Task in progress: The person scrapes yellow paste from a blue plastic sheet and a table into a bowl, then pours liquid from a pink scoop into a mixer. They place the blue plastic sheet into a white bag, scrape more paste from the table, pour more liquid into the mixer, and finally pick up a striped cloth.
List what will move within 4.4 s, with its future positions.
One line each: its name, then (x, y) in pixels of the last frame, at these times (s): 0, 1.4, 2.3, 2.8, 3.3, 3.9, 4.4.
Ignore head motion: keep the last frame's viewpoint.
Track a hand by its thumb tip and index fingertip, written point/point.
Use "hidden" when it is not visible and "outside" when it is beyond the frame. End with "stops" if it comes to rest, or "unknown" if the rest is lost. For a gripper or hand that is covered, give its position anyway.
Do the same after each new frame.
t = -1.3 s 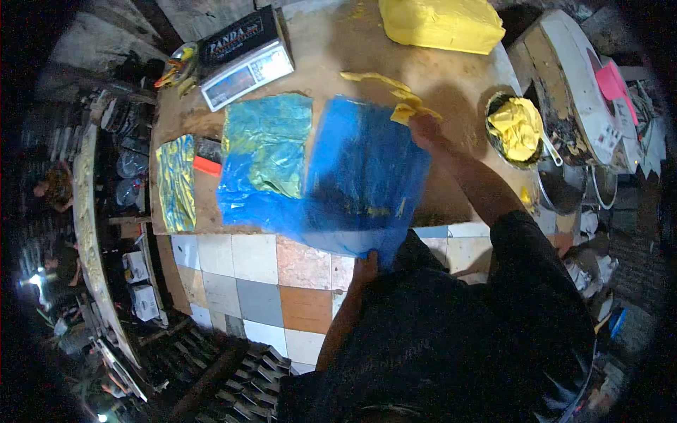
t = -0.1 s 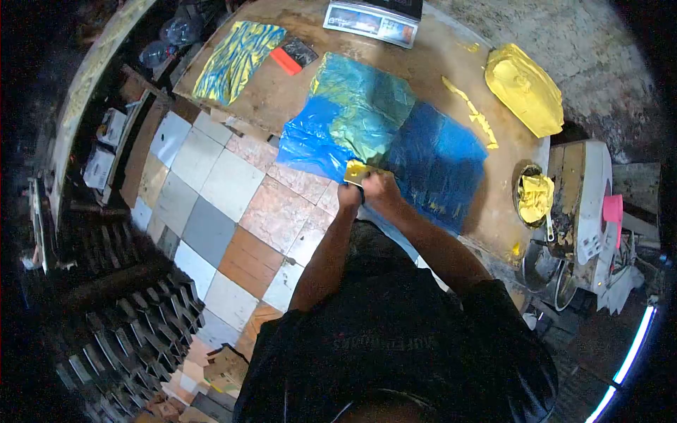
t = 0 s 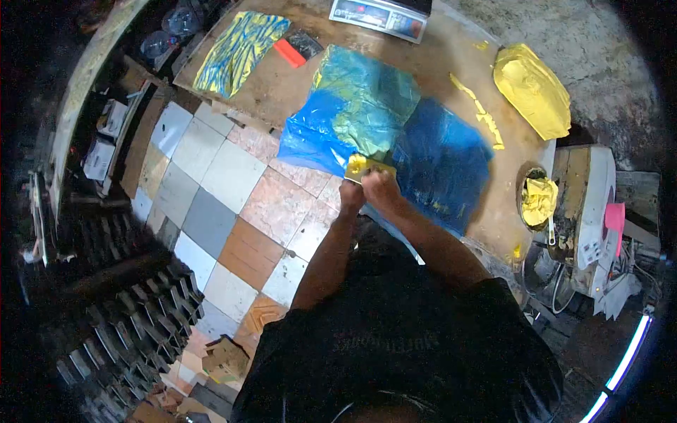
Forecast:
yellow paste-covered scraper: (367, 168) (341, 152) (348, 135) (361, 78) (341, 144) (345, 91) (333, 89)
left hand: (363, 171)/(362, 164) (356, 174)/(355, 178) (355, 183)/(355, 188) (353, 176)/(355, 185) (350, 177)/(350, 180) (322, 144)/(324, 143) (344, 184)/(341, 188)
right hand: (366, 182)/(369, 183) (346, 163)/(348, 162) (350, 147)/(351, 146) (372, 92)/(373, 88) (344, 158)/(344, 153) (355, 102)/(354, 100) (336, 96)/(338, 99)

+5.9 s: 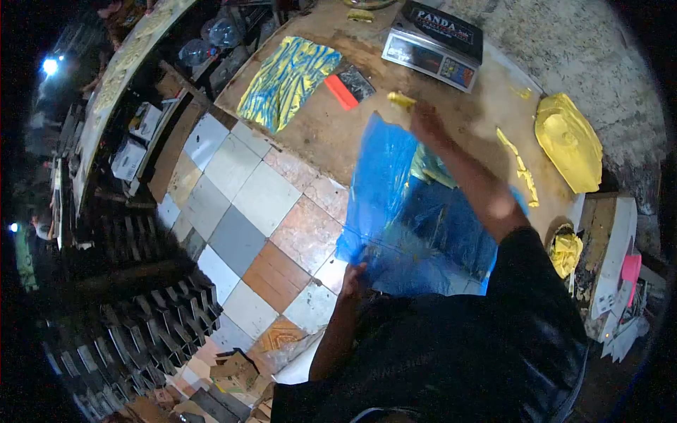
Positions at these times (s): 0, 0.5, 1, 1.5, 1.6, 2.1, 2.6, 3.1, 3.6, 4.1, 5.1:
blue plastic sheet: (418, 211) (428, 233) (423, 222) (426, 231) (429, 232) (413, 233) (381, 234) (358, 226) (348, 233) (331, 246) (344, 239)
yellow paste-covered scraper: (410, 104) (409, 175) (440, 119) (438, 190) (439, 180) (453, 144) (459, 147) (426, 118) (422, 89) (473, 122) (530, 201)
left hand: (363, 258)/(368, 244) (380, 264)/(377, 268) (372, 278)/(382, 268) (389, 283)/(387, 286) (390, 285)/(390, 291) (372, 292)/(372, 302) (325, 288)/(327, 286) (289, 292)/(294, 289) (287, 301)/(292, 301) (258, 313)/(261, 308) (262, 268)/(265, 259)
right hand: (412, 114)/(412, 111) (415, 186)/(416, 187) (443, 126)/(445, 127) (436, 199)/(438, 196) (438, 189)/(440, 186) (444, 147)/(444, 146) (454, 157)/(457, 155) (436, 124)/(436, 119) (408, 86)/(409, 86) (462, 115)/(467, 112) (524, 201)/(523, 204)

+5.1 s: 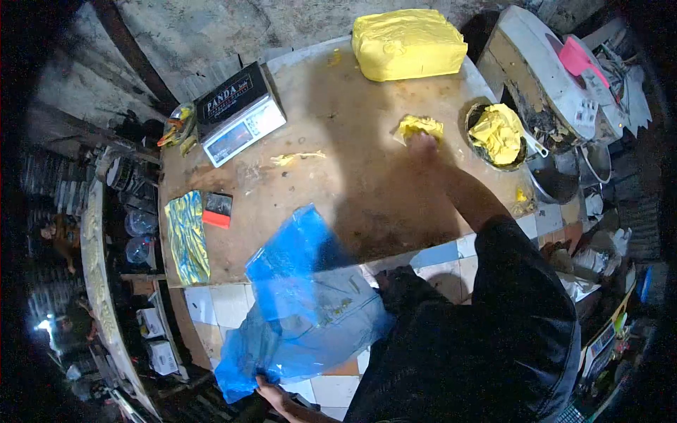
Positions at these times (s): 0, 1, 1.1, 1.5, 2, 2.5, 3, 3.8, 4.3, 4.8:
blue plastic sheet: (298, 312) (301, 304) (300, 303) (305, 296) (295, 307) (291, 327) (290, 340) (385, 363) (492, 359) (547, 315)
yellow paste-covered scraper: (417, 132) (426, 80) (429, 64) (439, 58) (438, 145) (363, 135) (250, 163) (437, 66) (484, 192) (487, 198)
left hand: (258, 372)/(258, 364) (247, 359)/(249, 350) (248, 357)/(249, 348) (251, 357)/(252, 347) (242, 375)/(244, 364) (256, 412)/(255, 402) outside/(270, 415) outside/(323, 412) (485, 372)/(467, 367) (548, 337)/(536, 338)
right hand: (411, 139)/(415, 141) (443, 92)/(435, 75) (440, 70)/(432, 52) (432, 50)/(431, 48) (444, 140)/(443, 143) (373, 125)/(368, 123) (265, 144)/(250, 146) (449, 78)/(451, 74) (520, 202)/(515, 190) (597, 61)/(592, 66)

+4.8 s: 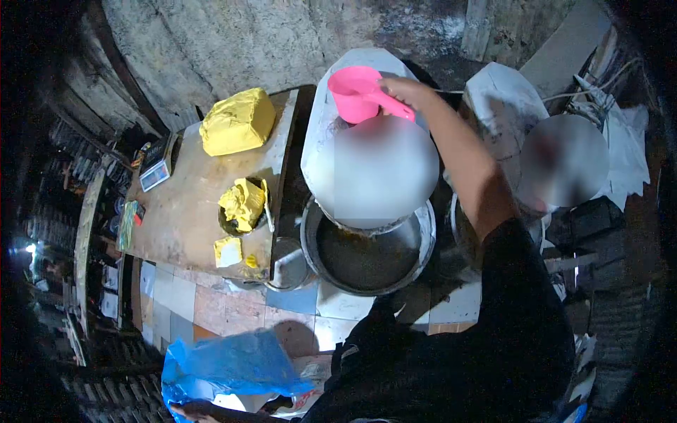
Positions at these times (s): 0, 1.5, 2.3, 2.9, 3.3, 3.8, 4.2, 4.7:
blue plastic sheet: (227, 368) (444, 308) (411, 327) (407, 340) (402, 351) (392, 362) (388, 364) (394, 360)
pink plastic scoop: (360, 93) (497, 257) (484, 261) (481, 262) (481, 261) (482, 261) (488, 258) (478, 262)
left hand: (182, 359)/(185, 357) (435, 283)/(433, 290) (386, 329)/(382, 332) (379, 341)/(373, 342) (372, 351)/(364, 354) (364, 359)/(354, 362) (360, 364)/(349, 367) (361, 362)/(355, 364)
right hand: (376, 81)/(380, 94) (523, 263)/(519, 259) (508, 271)/(505, 264) (503, 275)/(504, 263) (506, 274)/(505, 263) (507, 273)/(507, 263) (512, 269)/(513, 258) (506, 278)/(502, 265)

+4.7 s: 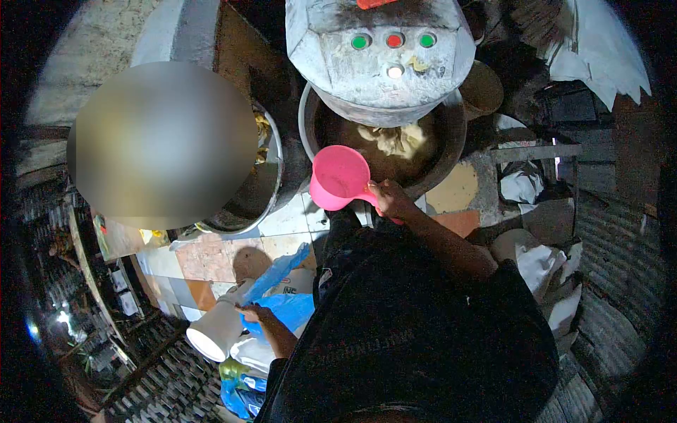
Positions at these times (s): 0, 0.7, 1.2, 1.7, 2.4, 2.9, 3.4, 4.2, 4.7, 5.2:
blue plastic sheet: (277, 294) (278, 291) (280, 295) (281, 296) (253, 302) (233, 329) (196, 325) (132, 309) (132, 316) (111, 297)
pink plastic scoop: (342, 179) (340, 182) (338, 184) (332, 182) (167, 111) (110, 124) (116, 108) stops
left hand: (237, 302)/(239, 302) (239, 301)/(241, 301) (238, 304)/(240, 305) (238, 307)/(240, 307) (232, 330)/(235, 323) (228, 338)/(231, 334) (188, 330)/(191, 328) (127, 316)/(126, 317) (126, 326)/(125, 328) (149, 311)/(152, 309)
right hand: (377, 202)/(369, 184) (374, 204)/(369, 185) (366, 185)/(364, 195) (363, 191)/(360, 175) (148, 130)/(174, 115) (85, 129)/(103, 135) (95, 110)/(112, 118) (132, 300)/(122, 296) (129, 299)/(130, 295) (104, 287)/(104, 282)

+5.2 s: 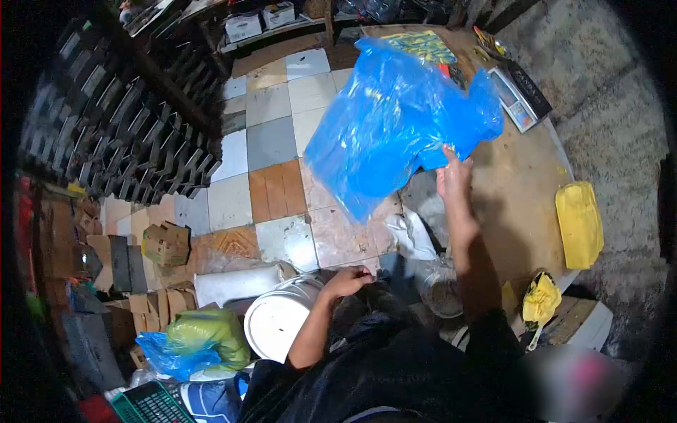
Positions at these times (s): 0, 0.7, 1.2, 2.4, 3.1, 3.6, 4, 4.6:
blue plastic sheet: (394, 125) (384, 222) (358, 237) (383, 254) (401, 261) (389, 274) (391, 248) (401, 249)
white woven bag: (414, 235) (414, 235) (434, 225) (418, 211) (414, 212) (412, 220) (410, 210) (418, 217)
left hand: (370, 275)/(369, 277) (358, 209)/(354, 209) (411, 233)/(417, 225) (375, 220)/(377, 218) (381, 241)/(383, 237) (380, 241)/(383, 235) (381, 236)/(383, 230) (386, 231)/(388, 223)
right hand: (447, 142)/(453, 139) (397, 243)/(395, 229) (363, 268)/(365, 263) (430, 234)/(427, 228) (417, 225)/(420, 223) (402, 278)/(400, 278) (410, 234)/(405, 229) (412, 264)/(415, 264)

